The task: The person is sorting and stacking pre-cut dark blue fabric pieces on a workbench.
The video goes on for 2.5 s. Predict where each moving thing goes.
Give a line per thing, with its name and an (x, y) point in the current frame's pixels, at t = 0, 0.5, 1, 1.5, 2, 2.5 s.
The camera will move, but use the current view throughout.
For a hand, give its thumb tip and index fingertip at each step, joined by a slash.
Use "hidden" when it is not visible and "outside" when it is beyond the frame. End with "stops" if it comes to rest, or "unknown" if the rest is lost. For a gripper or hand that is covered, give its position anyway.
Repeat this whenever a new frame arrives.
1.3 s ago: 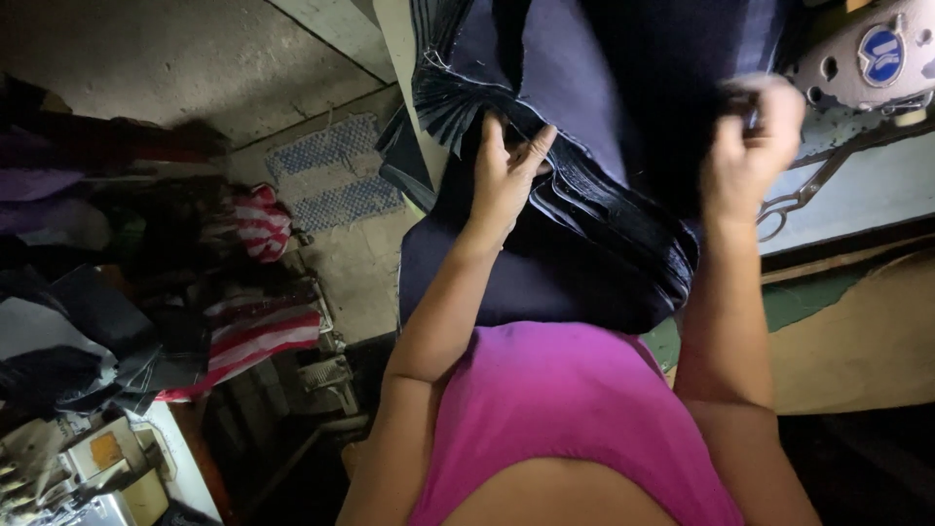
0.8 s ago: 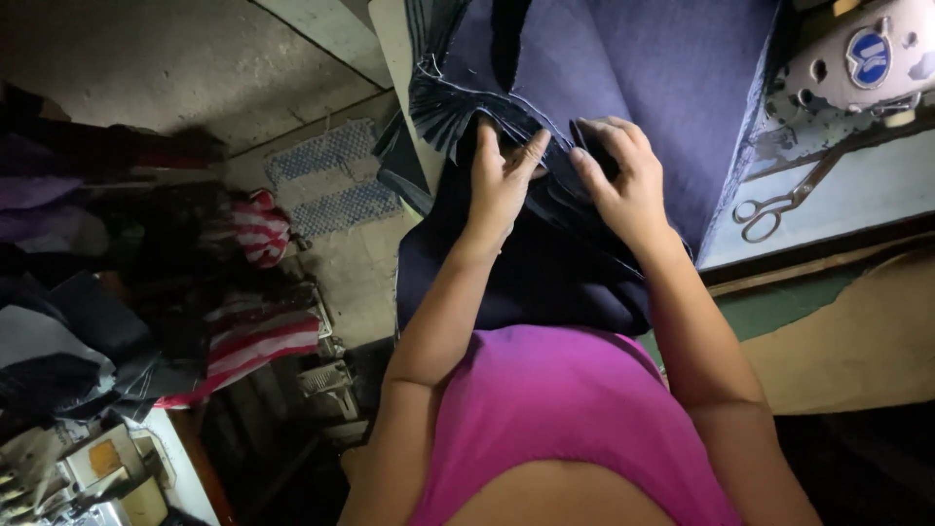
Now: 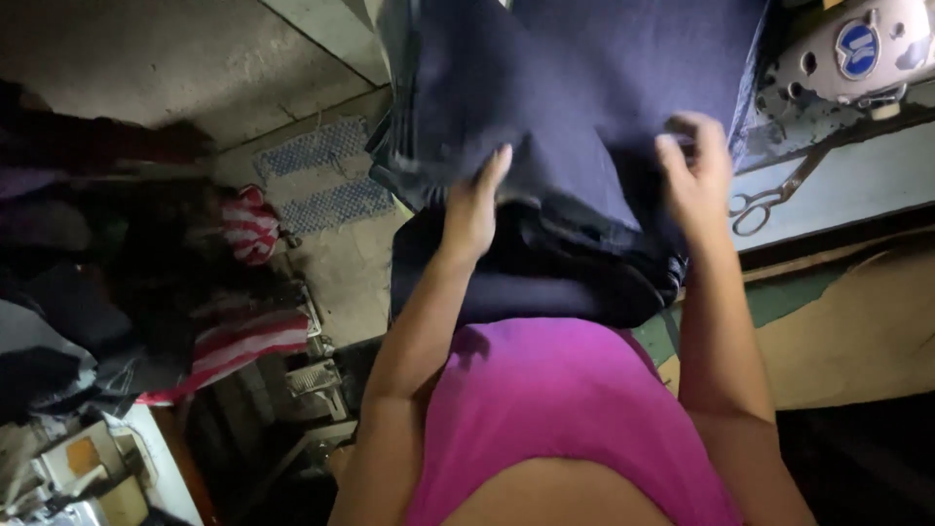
stack of dark blue fabric pieces: (555, 124) (481, 246) (462, 213) (477, 169) (498, 255) (488, 297)
left hand: (509, 156)/(491, 139) (474, 349)/(484, 343) (460, 305)/(436, 269) (476, 225)/(463, 195) (528, 366)/(538, 368) (391, 391)/(403, 373)
right hand: (662, 137)/(675, 118) (503, 224)/(525, 183) (529, 166)/(550, 165) (592, 127)/(595, 143) (573, 136)/(577, 148) (530, 186)/(581, 172)

